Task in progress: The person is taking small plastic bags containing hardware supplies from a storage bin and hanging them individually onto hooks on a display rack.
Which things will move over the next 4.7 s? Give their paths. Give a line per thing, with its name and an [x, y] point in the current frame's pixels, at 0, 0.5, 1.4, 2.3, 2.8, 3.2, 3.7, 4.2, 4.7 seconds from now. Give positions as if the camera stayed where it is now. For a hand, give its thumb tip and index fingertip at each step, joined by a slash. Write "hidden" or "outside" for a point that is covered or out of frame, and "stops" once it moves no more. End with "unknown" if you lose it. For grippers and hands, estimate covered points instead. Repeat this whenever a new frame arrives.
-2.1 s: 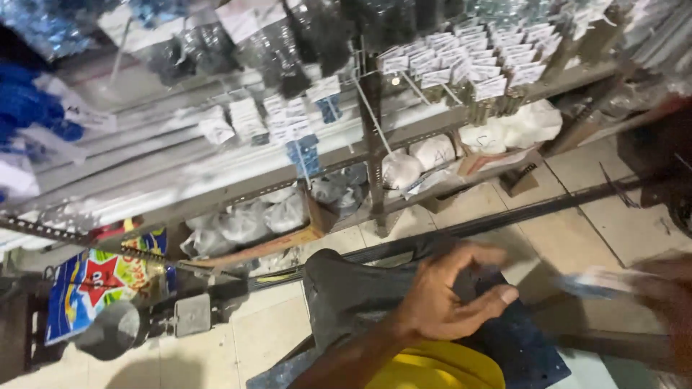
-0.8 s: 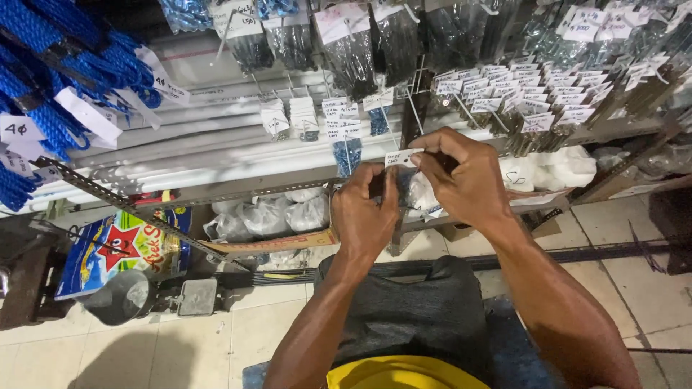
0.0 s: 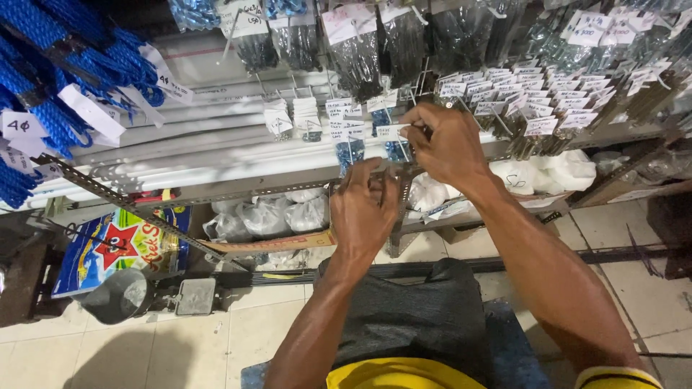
bag of blue screws with white label: [396, 145] [382, 120] stops
bag of blue screws with white label: hidden hidden hidden hidden hidden hidden [408, 195] [394, 178] [387, 154]
left hand: [385, 176]/[381, 166] [391, 206]/[390, 197] [498, 265]/[494, 267] [545, 305]/[545, 299] [524, 297]/[524, 293] [466, 260]/[467, 251] [396, 195]/[395, 190] [379, 172]/[385, 175] [373, 161]/[377, 148]
right hand: [409, 134]/[401, 130] [398, 104]/[404, 113] [687, 275]/[686, 257] unknown

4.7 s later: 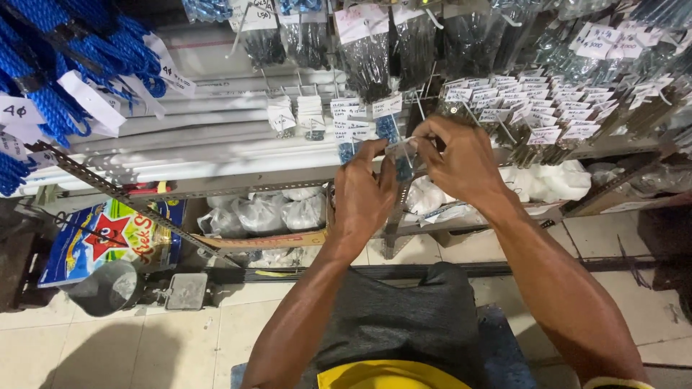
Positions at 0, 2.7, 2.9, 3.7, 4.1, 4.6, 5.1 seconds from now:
bag of blue screws with white label: [402, 160] [380, 128] stops
bag of brass screws with brown label: hidden hidden [601, 295] [430, 195] [434, 192] [427, 171] [407, 134]
left hand: [388, 167]/[392, 154] [488, 283]/[495, 266] [486, 275]/[487, 238] [420, 183]/[425, 197] [424, 182]/[424, 196] [417, 158]/[420, 170] [420, 196]/[397, 168]

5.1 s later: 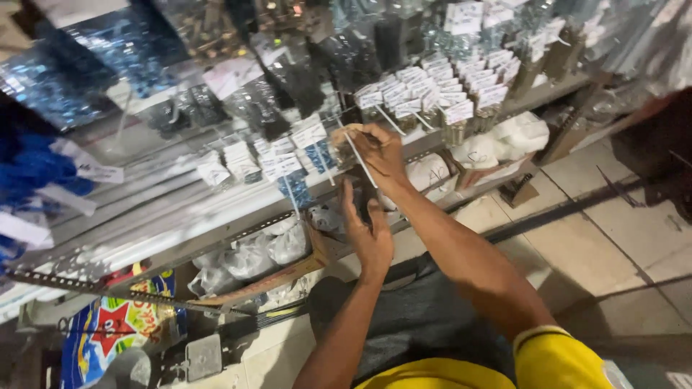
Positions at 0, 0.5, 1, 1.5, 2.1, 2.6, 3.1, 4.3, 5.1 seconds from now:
bag of brass screws with brown label: hidden hidden hidden outside outside outside [641, 287] [373, 199] [358, 177]
left hand: [371, 201]/[344, 181] [379, 227]/[363, 210] [437, 227]/[427, 210] outside outside outside [627, 303]/[634, 273] [362, 195]/[371, 203] [357, 173]/[366, 178]
right hand: [352, 136]/[357, 130] [351, 127]/[353, 124] [449, 192]/[434, 189] outside outside outside [646, 261]/[637, 259] [384, 188]/[386, 195] [367, 166]/[370, 168]

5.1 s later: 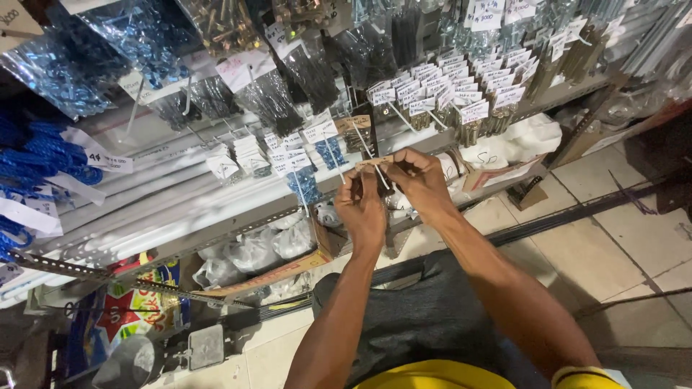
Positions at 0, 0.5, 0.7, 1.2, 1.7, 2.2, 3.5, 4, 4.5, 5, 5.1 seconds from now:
bag of brass screws with brown label: [375, 176] [357, 139] [356, 137] [353, 131] stops
bag of brass screws with brown label: hidden hidden hidden hidden hidden outside [623, 318] [414, 230] [387, 197] stops
left hand: [373, 172]/[382, 178] [377, 196]/[353, 181] [376, 197]/[360, 181] [383, 211]/[377, 198] [516, 255]/[523, 255] [584, 313]/[597, 309] [625, 346]/[649, 286] [401, 227]/[403, 238] [376, 202]/[385, 213] [372, 190]/[379, 201] [374, 195]/[379, 206]
right hand: [383, 166]/[386, 168] [367, 130]/[368, 133] [363, 126]/[363, 128] [395, 154]/[390, 148] outside/[681, 272] outside [669, 290]/[662, 284] [429, 220]/[436, 217] [401, 187]/[401, 198] [397, 184]/[399, 192] [397, 184]/[397, 191]

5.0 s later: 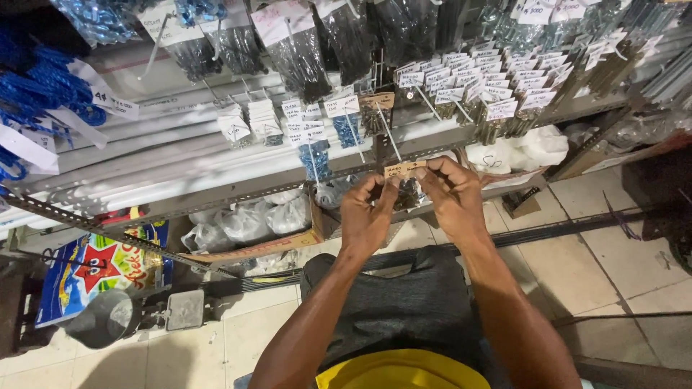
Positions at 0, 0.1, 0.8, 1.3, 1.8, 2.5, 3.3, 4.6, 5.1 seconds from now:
bag of brass screws with brown label: [407, 184] [406, 182] [396, 165] [379, 143] [378, 124] [367, 121] stops
left hand: [392, 176]/[396, 188] [393, 181]/[396, 193] [387, 154]/[397, 169] [382, 169]/[362, 142] [377, 195]/[364, 172] [368, 197]/[358, 182] [425, 220]/[426, 207] outside outside
right hand: [418, 173]/[419, 181] [418, 173]/[417, 180] [400, 167]/[399, 164] [386, 128]/[383, 126] [382, 116]/[384, 127] [374, 132]/[385, 126] [443, 184]/[442, 182] outside unknown

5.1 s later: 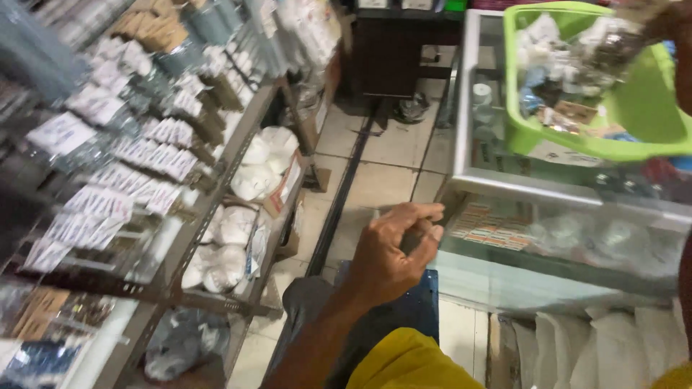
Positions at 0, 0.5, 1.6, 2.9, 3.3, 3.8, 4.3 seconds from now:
bag of brass screws with brown label: [503, 157] [354, 277] [138, 350] [63, 346] [56, 343] [51, 331] [51, 331]
left hand: [437, 233]/[444, 213] [337, 301]/[338, 262] [114, 360]/[136, 357] [100, 372]/[58, 369] [112, 370]/[77, 368] [124, 364]/[88, 359] [272, 304]/[271, 296]

